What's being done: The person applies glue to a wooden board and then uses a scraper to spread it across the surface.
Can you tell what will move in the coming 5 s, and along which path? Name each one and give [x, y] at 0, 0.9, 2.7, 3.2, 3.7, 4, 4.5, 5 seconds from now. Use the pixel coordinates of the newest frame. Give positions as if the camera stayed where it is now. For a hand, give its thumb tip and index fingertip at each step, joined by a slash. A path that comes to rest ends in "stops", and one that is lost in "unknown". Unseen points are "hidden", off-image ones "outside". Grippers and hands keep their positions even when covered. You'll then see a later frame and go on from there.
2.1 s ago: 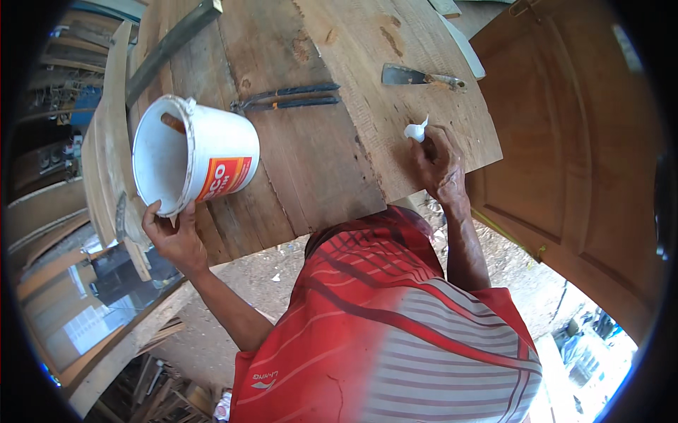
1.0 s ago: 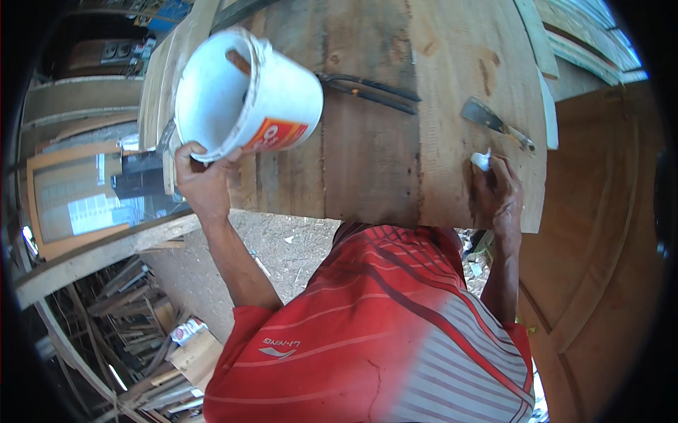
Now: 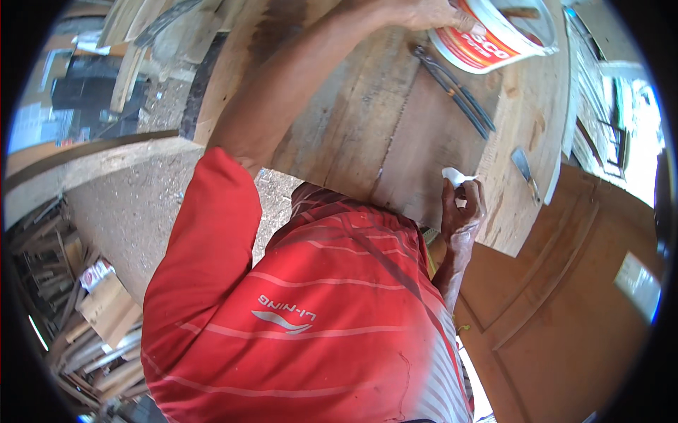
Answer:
small white glue bottle: [453, 177] [464, 134] [446, 117] [453, 128] [457, 136] [461, 136] [466, 141] [463, 142]
left hand: [482, 32]/outside [298, 160]/[305, 156] [325, 181]/[329, 171] [302, 165]/[304, 148] [310, 179]/[317, 158] [304, 175]/[310, 158] stops
right hand: [447, 184]/[456, 177] [451, 139]/[461, 134] [434, 141]/[451, 118] [434, 138]/[453, 120] [435, 134]/[455, 127] [441, 134]/[457, 129] stops

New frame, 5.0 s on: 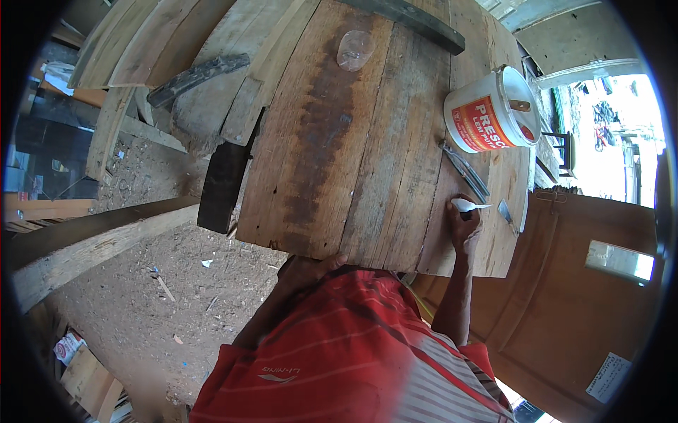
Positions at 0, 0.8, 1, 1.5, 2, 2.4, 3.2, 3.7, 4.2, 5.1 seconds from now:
white plastic bucket with red label: [492, 112] [492, 112] [492, 112] [490, 107] [477, 101] [469, 100] [336, 263] [227, 345] [199, 344] [122, 330]
small white glue bottle: [463, 205] [450, 203] [450, 204] [504, 221] [503, 227] [492, 233] [496, 218] [378, 256] [230, 283] [94, 286]
metal scraper with wooden handle: [509, 218] [509, 218] [509, 218] [509, 218] [509, 218] [504, 224] [500, 207] [366, 245] [199, 274] [77, 285]
left hand: [341, 259]/[332, 238] [357, 283]/[346, 269] [444, 207]/[431, 165] [509, 105]/[467, 81] [467, 96]/[457, 93] [456, 108]/[446, 80] [319, 339]/[276, 289] [226, 392]/[200, 358] [203, 378]/[189, 361] [123, 360]/[115, 343]
right hand: [449, 203]/[457, 196] [444, 206]/[454, 195] [445, 207]/[449, 198] [499, 220]/[506, 216] [497, 233]/[500, 226] [487, 238]/[493, 232] [487, 219]/[490, 216] [364, 265]/[366, 257] [228, 294]/[222, 280] [99, 300]/[92, 284]

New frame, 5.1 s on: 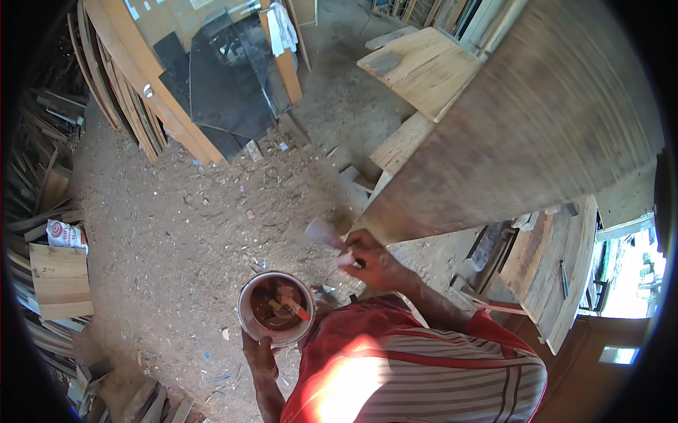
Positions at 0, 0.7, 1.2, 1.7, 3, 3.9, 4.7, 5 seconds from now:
white plastic bucket with red label: [276, 308] [260, 208] [274, 119] [302, 55] [420, 24] [425, 34] [431, 36] [431, 34]
small white glue bottle: [347, 255] [316, 196] [339, 142] [369, 113] [425, 111] [439, 105] [450, 76] [450, 76]
metal scraper with wooden handle: [335, 241] [314, 167] [344, 115] [376, 88] [434, 94] [452, 95] stops
left hand: [269, 341]/[253, 316] [238, 215]/[236, 195] [248, 110]/[255, 100] [280, 43]/[287, 39] [407, 2]/[416, 8] [426, 9]/[427, 19] [427, 5]/[442, 25] [418, 9]/[442, 19]
right hand: [343, 271]/[340, 252] [309, 192]/[313, 184] [330, 135]/[339, 129] [361, 100]/[369, 98] [425, 93]/[428, 101] [440, 92]/[443, 97] [451, 21]/[456, 21] [428, 28]/[430, 30]

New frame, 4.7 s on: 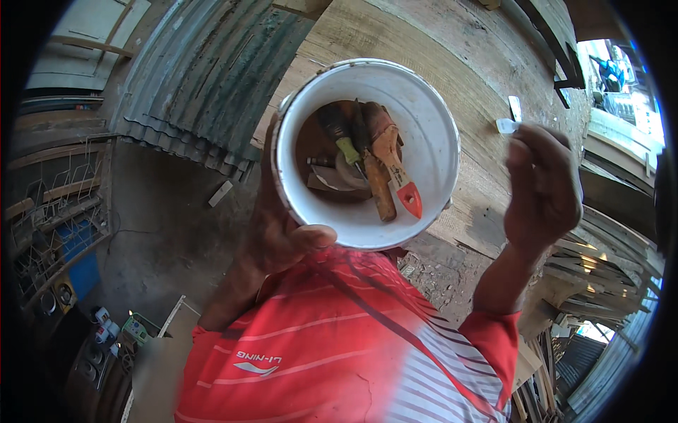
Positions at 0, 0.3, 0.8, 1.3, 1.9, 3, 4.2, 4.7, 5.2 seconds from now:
white plastic bucket with red label: [366, 154] [375, 164] [372, 165] [370, 155] [374, 155] [339, 139] stops
left hand: [336, 239]/[283, 119] [375, 256]/[300, 132] [387, 253]/[321, 141] [375, 234]/[310, 127] [355, 221]/[295, 125] [309, 243]/[251, 156] [419, 222]/[431, 171] [430, 239]/[454, 202] [438, 254]/[464, 224]
right hand: [506, 140]/[521, 127] [354, 173]/[348, 164] [380, 186]/[375, 169] [369, 179]/[366, 165] [341, 168]/[336, 157] [451, 126]/[454, 136] [462, 140]/[463, 141] [467, 145]/[467, 147] [476, 154]/[476, 150]

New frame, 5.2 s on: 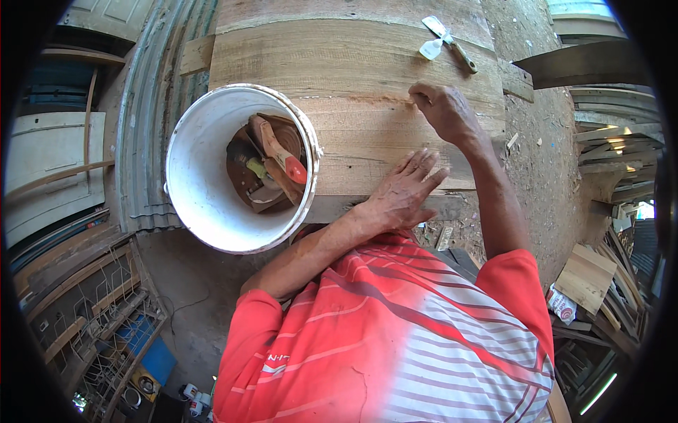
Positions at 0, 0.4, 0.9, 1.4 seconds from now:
left hand: [432, 213]/[443, 170] [376, 210]/[380, 181] [360, 213]/[365, 194] [358, 212]/[363, 197]
right hand: [416, 97]/[416, 93] [392, 133]/[411, 102] [379, 130]/[414, 102] [383, 134]/[416, 106]

